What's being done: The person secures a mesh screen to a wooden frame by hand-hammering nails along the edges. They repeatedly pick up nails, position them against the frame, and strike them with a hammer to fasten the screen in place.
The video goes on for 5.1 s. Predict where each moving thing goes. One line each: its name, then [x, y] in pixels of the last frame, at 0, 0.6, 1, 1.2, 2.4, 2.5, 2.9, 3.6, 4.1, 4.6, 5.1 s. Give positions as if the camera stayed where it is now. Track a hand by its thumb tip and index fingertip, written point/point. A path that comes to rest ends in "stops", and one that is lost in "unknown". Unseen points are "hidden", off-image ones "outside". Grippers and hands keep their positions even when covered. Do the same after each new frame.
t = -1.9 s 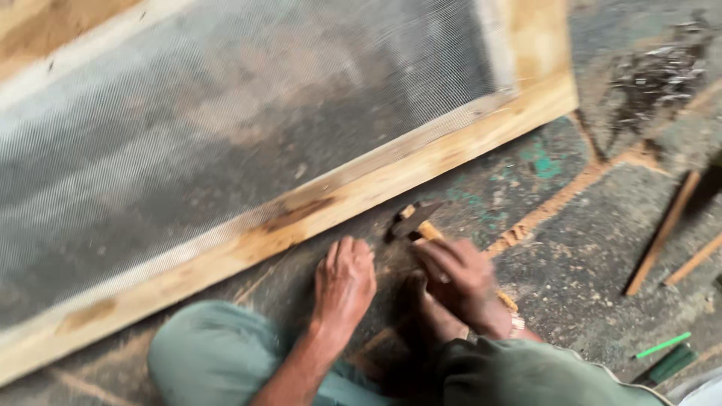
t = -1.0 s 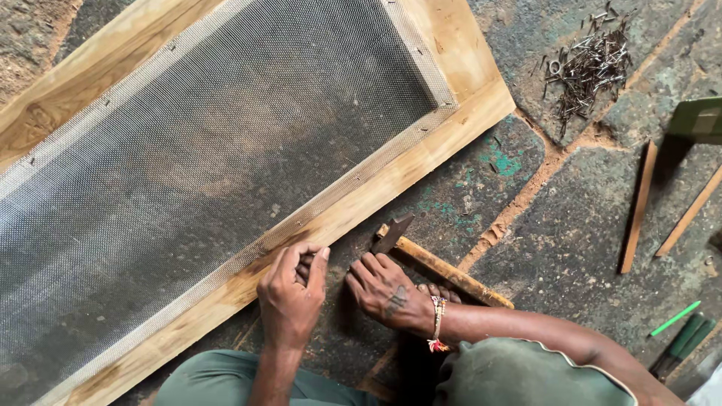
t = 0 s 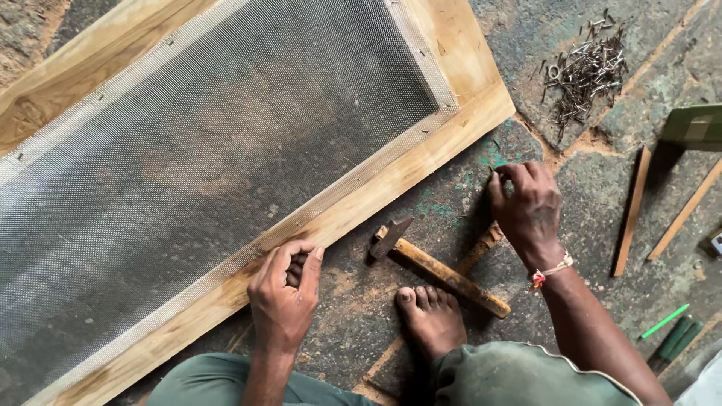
wooden-handled hammer: [432, 266] [432, 266] [432, 266] [432, 266] [432, 266] [432, 266] [432, 266] [432, 266] [432, 266] [417, 269] [397, 274]
left hand: [317, 252]/[309, 247] [381, 273]/[391, 259] [255, 272]/[268, 259] [212, 266]/[210, 254] [208, 261]/[209, 262] [210, 259]/[211, 262] [217, 259]/[216, 263] [217, 258]/[219, 259] [224, 264]/[222, 265] [216, 272]/[217, 275] [222, 264]/[216, 263]
right hand: [491, 171]/[501, 171] [409, 269]/[410, 259] [323, 274]/[318, 257] [275, 260]/[261, 250] [253, 261]/[235, 265] [254, 263]/[238, 267] [254, 266]/[240, 269] [258, 262]/[244, 266] [270, 259]/[254, 260] [342, 259]/[334, 247] [380, 310]/[388, 296]

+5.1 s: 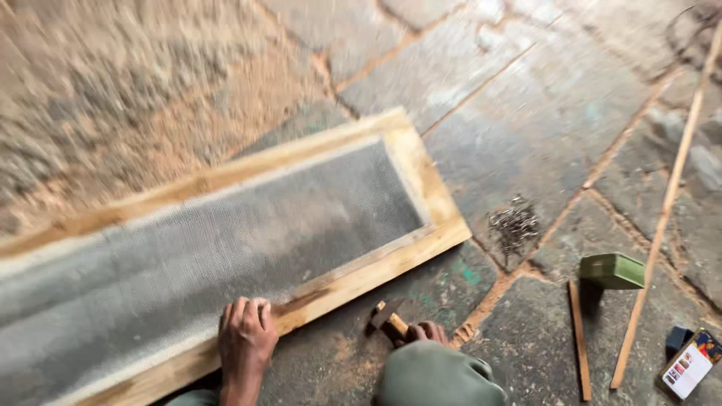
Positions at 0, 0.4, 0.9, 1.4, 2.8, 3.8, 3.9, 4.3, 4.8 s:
wooden-handled hammer: [403, 330] [394, 324] [382, 315] [370, 306] [341, 301] [339, 295] [344, 286] stops
left hand: [269, 304]/[264, 304] [270, 296]/[266, 296] [268, 301]/[264, 302] [268, 302]/[263, 304] [248, 300]/[243, 289] [231, 292]/[207, 281] stops
right hand: [387, 359]/[395, 345] [415, 364]/[421, 341] [402, 367]/[407, 333] [366, 336]/[367, 302] [337, 320]/[332, 296] [334, 315]/[328, 298] [330, 307]/[326, 286] [335, 304]/[325, 287] [338, 297]/[328, 283]

